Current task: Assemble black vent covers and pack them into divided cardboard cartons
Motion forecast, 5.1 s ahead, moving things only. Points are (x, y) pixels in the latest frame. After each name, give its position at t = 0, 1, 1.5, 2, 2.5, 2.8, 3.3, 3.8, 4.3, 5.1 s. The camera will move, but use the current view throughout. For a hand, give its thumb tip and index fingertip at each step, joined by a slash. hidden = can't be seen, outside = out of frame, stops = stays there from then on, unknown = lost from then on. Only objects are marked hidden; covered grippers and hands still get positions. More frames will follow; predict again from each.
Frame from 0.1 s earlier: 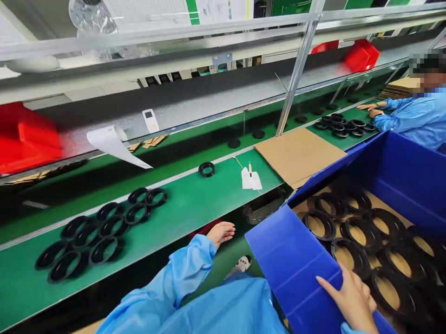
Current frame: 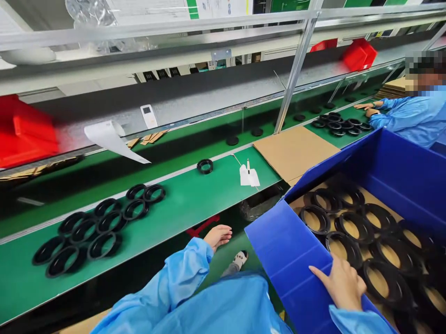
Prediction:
blue corrugated plastic box: (359, 234) (292, 192) hidden hidden hidden hidden hidden hidden hidden hidden
round black louvered vent cover: hidden (226, 141) (226, 141) (226, 142) (178, 166) (147, 190) (139, 199) (156, 190) (203, 167) (193, 181)
black plastic ring: (204, 166) (204, 166) (204, 166) (204, 166) (204, 166) (204, 166) (204, 166) (204, 166) (204, 168) (193, 182)
left hand: (231, 231)/(230, 230) (188, 233)/(184, 234) unknown
right hand: (313, 262)/(330, 255) (269, 201)/(279, 190) (228, 157)/(230, 157) (226, 142)/(228, 144) (186, 168)/(190, 171) (160, 187)/(168, 193) (143, 190)/(144, 196) (161, 196)/(157, 189) (200, 176)/(201, 161) (188, 184)/(188, 175)

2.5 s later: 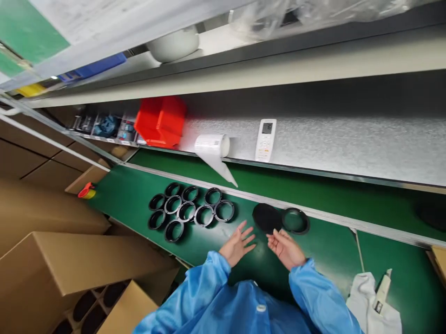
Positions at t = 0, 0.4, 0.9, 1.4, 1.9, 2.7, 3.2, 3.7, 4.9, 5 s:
round black louvered vent cover: (267, 218) (218, 243) (205, 261) (227, 249) (293, 217) (270, 231) (276, 235) stops
round black louvered vent cover: (433, 215) (433, 215) (433, 215) (433, 215) (433, 215) (433, 215) hidden hidden (216, 251) (218, 249)
black plastic ring: (295, 221) (295, 221) (295, 221) (295, 221) (293, 221) (270, 234) (275, 237) stops
left hand: (239, 232)/(248, 227) (199, 235)/(225, 225) (190, 247)/(214, 237) (217, 233)/(236, 237) (244, 235)/(252, 240) (232, 248)/(236, 247) unknown
right hand: (275, 231)/(277, 235) (233, 255)/(236, 257) (214, 255)/(212, 247) (227, 272)/(229, 244) (282, 226)/(295, 206) (263, 231)/(268, 215) unknown

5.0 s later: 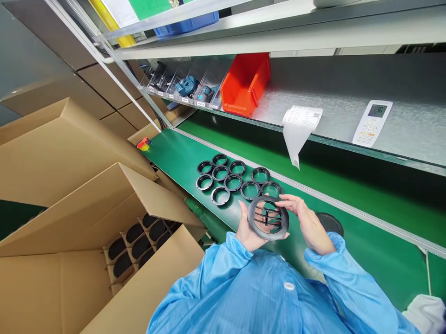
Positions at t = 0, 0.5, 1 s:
round black louvered vent cover: (268, 218) (273, 228) (295, 224)
left hand: (241, 202)/(272, 201) (265, 206)/(284, 217) unknown
right hand: (300, 202)/(278, 205) (267, 241)/(272, 208) (287, 229)/(296, 207)

